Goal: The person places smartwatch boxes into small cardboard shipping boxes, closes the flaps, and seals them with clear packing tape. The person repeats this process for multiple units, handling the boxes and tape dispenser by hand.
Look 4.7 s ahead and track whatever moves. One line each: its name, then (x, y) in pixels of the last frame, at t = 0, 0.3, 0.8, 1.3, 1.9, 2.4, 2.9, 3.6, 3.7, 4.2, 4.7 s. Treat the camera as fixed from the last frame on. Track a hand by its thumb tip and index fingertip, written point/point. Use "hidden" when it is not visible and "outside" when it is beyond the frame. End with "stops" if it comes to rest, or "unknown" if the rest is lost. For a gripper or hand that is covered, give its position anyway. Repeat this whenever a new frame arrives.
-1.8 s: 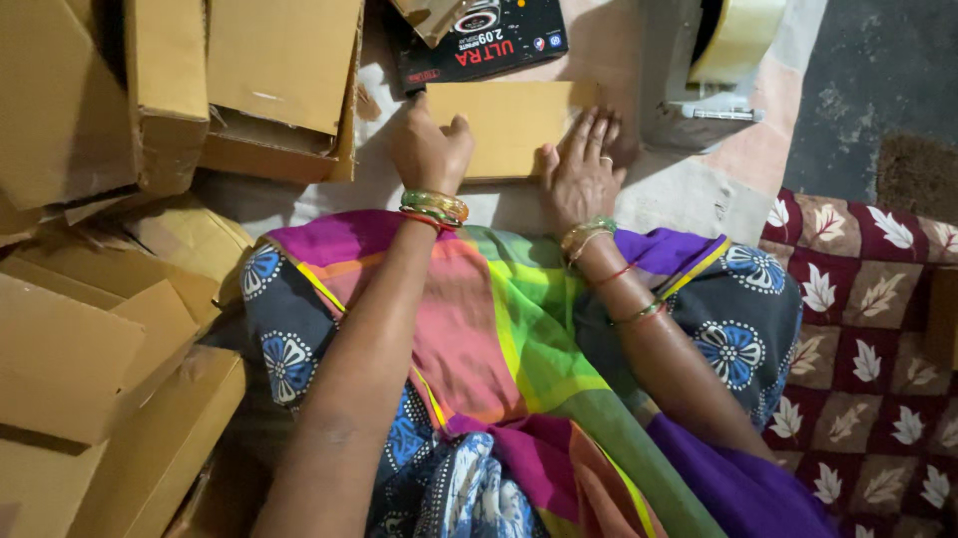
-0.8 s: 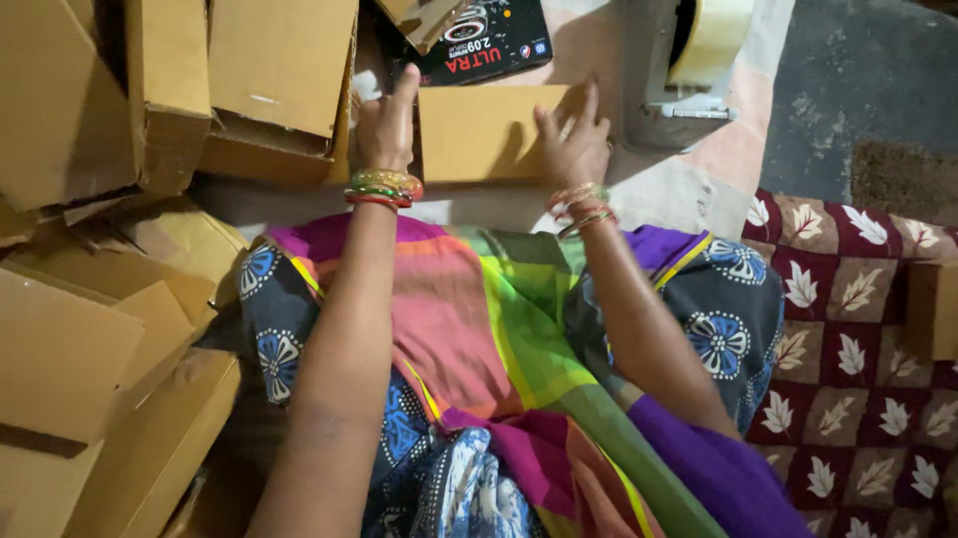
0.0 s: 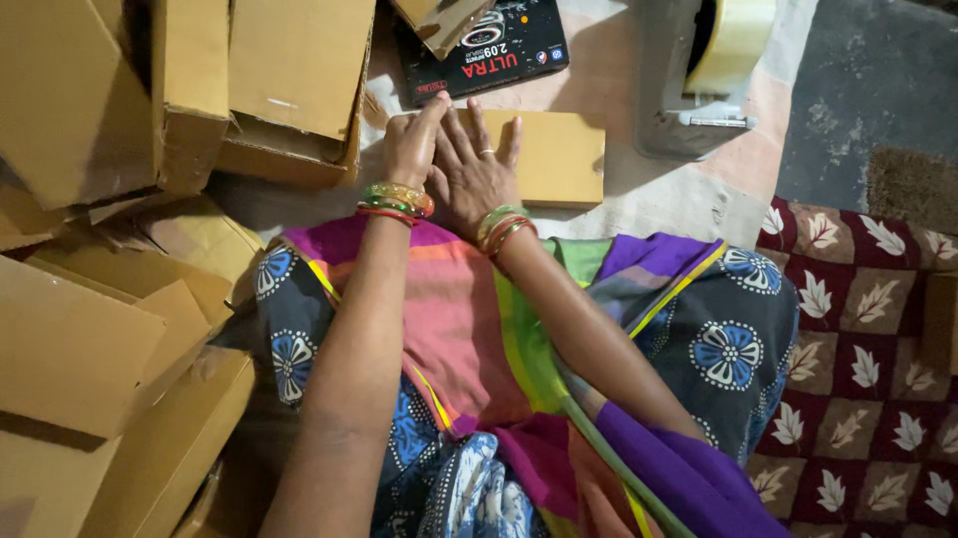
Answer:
small brown cardboard box: (519, 158) (517, 154) (515, 152) (526, 165) (911, 271) (822, 367) stops
black Ultra smartwatch box: (485, 49) (485, 49) (485, 49) (485, 49) (485, 49) (485, 49) (460, 60) (530, 138) (532, 129) (524, 123) (522, 125)
left hand: (440, 92)/(443, 127) (438, 95)/(431, 144) (488, 107)/(454, 138) (462, 110)/(448, 144) (455, 122)/(454, 118) (473, 131)/(464, 135) (470, 144)/(456, 165) (520, 142)/(512, 97) (520, 140)/(518, 101) (511, 132)/(504, 95) (504, 133)/(505, 95)
right hand: (431, 170)/(438, 117) (513, 154)/(562, 103) (552, 161)/(608, 113) (589, 154)/(594, 133) (925, 334)/(917, 320) (720, 154)/(739, 128) (516, 121)/outside (539, 183)/(546, 139) (541, 176)/(549, 131) (531, 173)/(546, 121) (529, 174)/(540, 123)

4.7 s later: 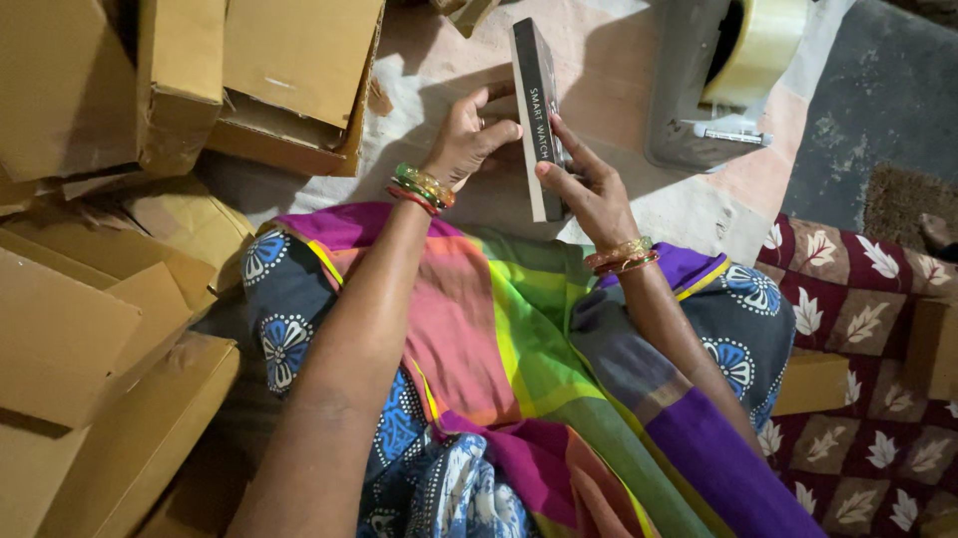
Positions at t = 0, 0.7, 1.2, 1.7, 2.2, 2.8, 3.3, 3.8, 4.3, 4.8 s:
black Ultra smartwatch box: (539, 120) (557, 109) (552, 105) (555, 105) (553, 107) (543, 112) (540, 115) (531, 115) (615, 115) (618, 117)
small brown cardboard box: (296, 55) (296, 55) (296, 55) (296, 55) (296, 55) (296, 55) (296, 55) (296, 55) (296, 55) (291, 17)
left hand: (517, 127)/(519, 88) (495, 98)/(502, 96) (485, 74)/(489, 78) (485, 69)/(489, 73) (490, 78)/(491, 77) (505, 96)/(515, 113) (504, 99)/(514, 110) (483, 65)/(478, 58) (365, 59)/(321, 19) (355, 42)/outside
right hand: (541, 171)/(555, 119) (637, 130)/(590, 119) (636, 129)/(568, 123) (635, 131)/(567, 124) (628, 137)/(568, 126) (521, 212)/(557, 121) (515, 218)/(545, 131) (554, 210)/(620, 107) (644, 164)/(649, 138) (648, 164)/(664, 136)

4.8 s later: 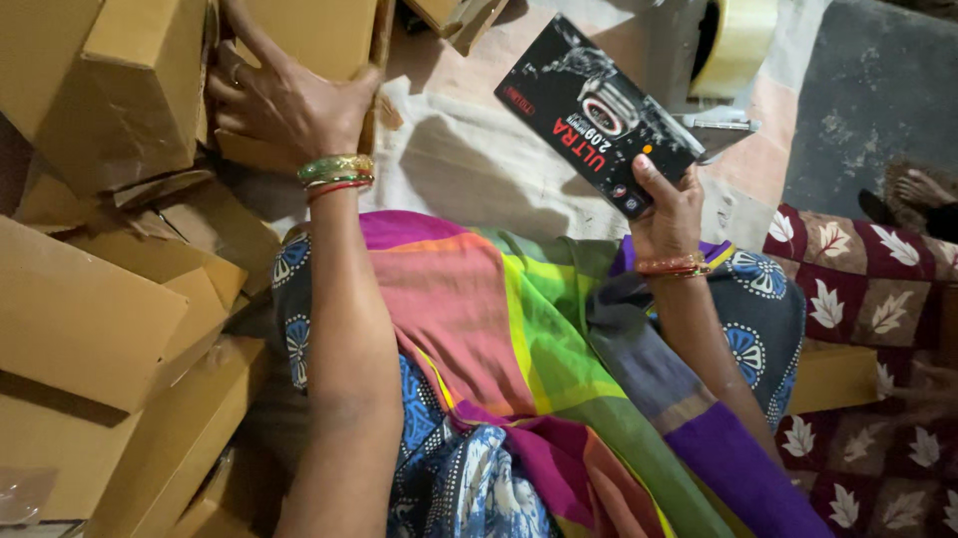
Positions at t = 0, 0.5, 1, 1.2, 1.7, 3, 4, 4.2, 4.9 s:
black Ultra smartwatch box: (599, 117) (665, 96) (716, 86) (668, 91) (777, 78) (545, 73) hidden hidden hidden
small brown cardboard box: (299, 52) (437, 72) (590, 121) (571, 109) (528, 91) (489, 108) (484, 95) (491, 95) (498, 93)
left hand: (360, 71)/outside (345, 96)/(415, 46) (580, 160)/(528, 123) (579, 143)/(545, 79) (505, 98)/(498, 33) (480, 65)/(505, 20) (491, 77)/(495, 31) (494, 60)/(483, 24) (518, 64)/(513, 42)
right hand: (638, 160)/(652, 133) (718, 148)/(731, 106) (775, 140)/(743, 106) (735, 136)/(703, 103) (839, 147)/(920, 107) (603, 43)/(611, 2) (572, 45)/(576, 13) (575, 44)/(582, 17) (553, 50)/(578, 23)

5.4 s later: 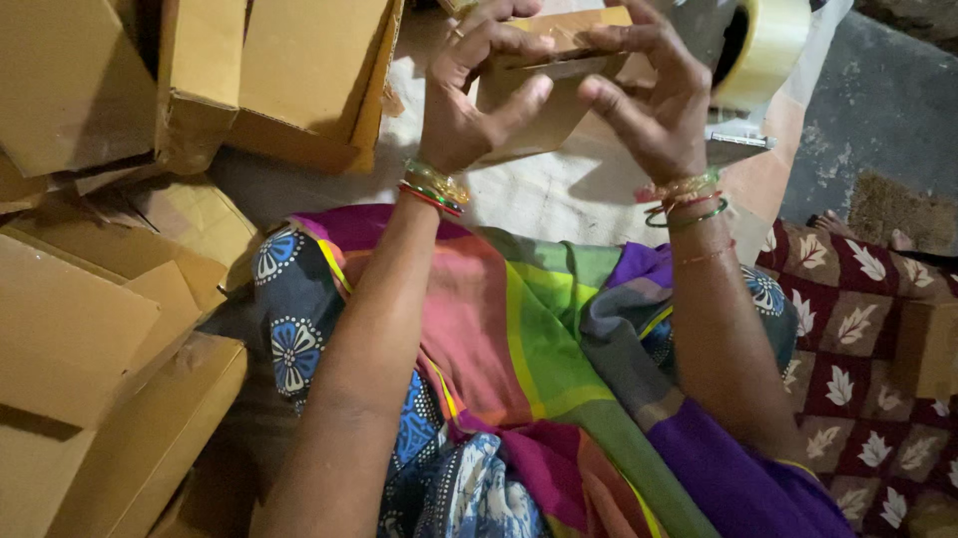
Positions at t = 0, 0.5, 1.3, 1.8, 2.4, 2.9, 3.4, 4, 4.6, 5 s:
small brown cardboard box: (546, 82) (566, 84) (561, 84) (560, 86) (552, 85) (546, 87) (537, 87) (545, 89) (557, 97) (518, 137)
left hand: (543, 83)/(539, 51) (573, 92)/(565, 76) (568, 87)/(556, 66) (564, 81)/(554, 61) (561, 92)/(551, 55) (566, 125)/(549, 60) (548, 69)/(517, 51) (511, 39)/(519, 11) (518, 80)/(469, 19) (475, 115)/(456, 113)
right hand: (588, 87)/(609, 48) (598, 85)/(615, 52) (734, 118)/(736, 130) (757, 149)/(755, 160) (758, 158)/(761, 153) (580, 79)/(576, 82) (562, 77)/outside (553, 81)/(532, 66) (591, 55)/(616, 25) (603, 163)/(616, 131)

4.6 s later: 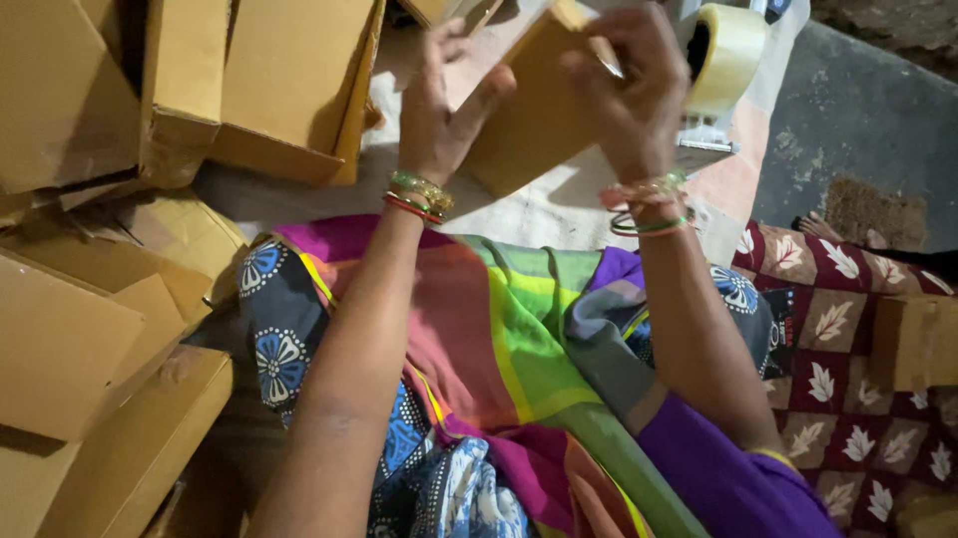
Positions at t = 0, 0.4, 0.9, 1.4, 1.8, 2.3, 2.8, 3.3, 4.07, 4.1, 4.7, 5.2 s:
small brown cardboard box: (539, 102) (506, 142) (512, 142) (516, 147) (517, 152) (517, 142) (493, 147) (502, 143) (621, 194) (655, 192) (783, 328) (783, 328)
left hand: (501, 86)/(452, 30) (463, 122)/(444, 121) (472, 134)/(429, 113) (484, 126)/(427, 97) (450, 124)/(423, 115) (383, 92)/(403, 90) (402, 102)/(405, 112) (419, 106)/(424, 126) (458, 107)/(471, 114) (464, 110)/(475, 116) (482, 124)/(487, 121) (472, 102)/(476, 103)
right hand: (569, 61)/(592, 32) (590, 165)/(601, 133) (577, 169)/(597, 130) (496, 163)/(504, 117) (488, 157)/(496, 111) (579, 158)/(613, 109) (520, 175)/(537, 125) (469, 167)/(486, 100) (696, 190)/(702, 174) (728, 196)/(732, 182) (829, 334)/(834, 337) (575, 2)/outside

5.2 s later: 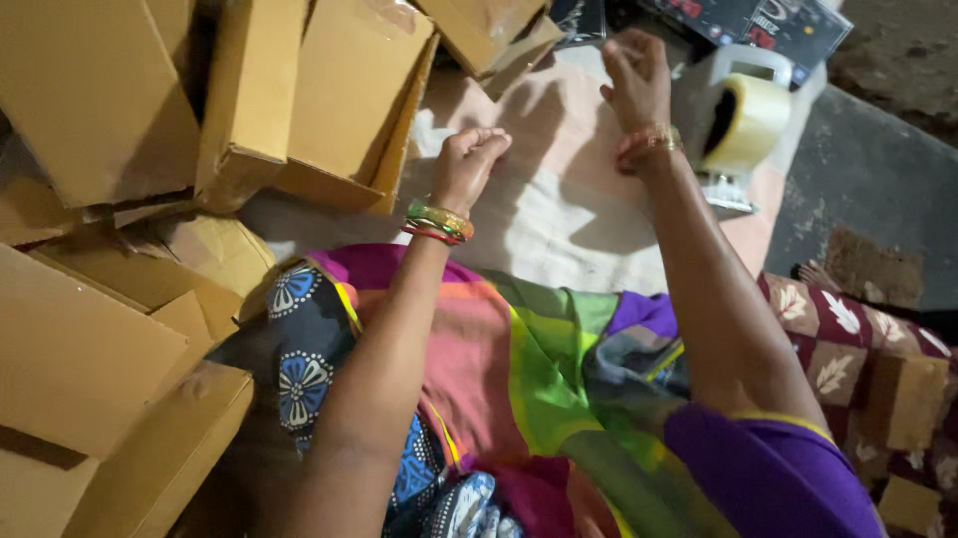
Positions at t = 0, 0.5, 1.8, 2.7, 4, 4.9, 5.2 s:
black smartwatch box with white tray: (578, 22) (567, 83) (570, 153) (551, 150) (536, 159) (538, 170) (523, 169)
black ribbed watch strap: hidden hidden hidden (487, 171) (497, 174) (574, 178) (587, 179)
left hand: (505, 136)/(507, 136) (506, 133)/(480, 126) (547, 156)/(533, 96) (449, 96)/(483, 89) (449, 86)/(488, 86) (489, 130)/(508, 134) (470, 127)/(478, 135)
right hand: (612, 46)/(627, 33) (578, 113)/(585, 97) (569, 214)/(581, 161) (654, 173)/(585, 164) (628, 185)/(640, 171) (595, 188)/(594, 167) (603, 188)/(602, 168)

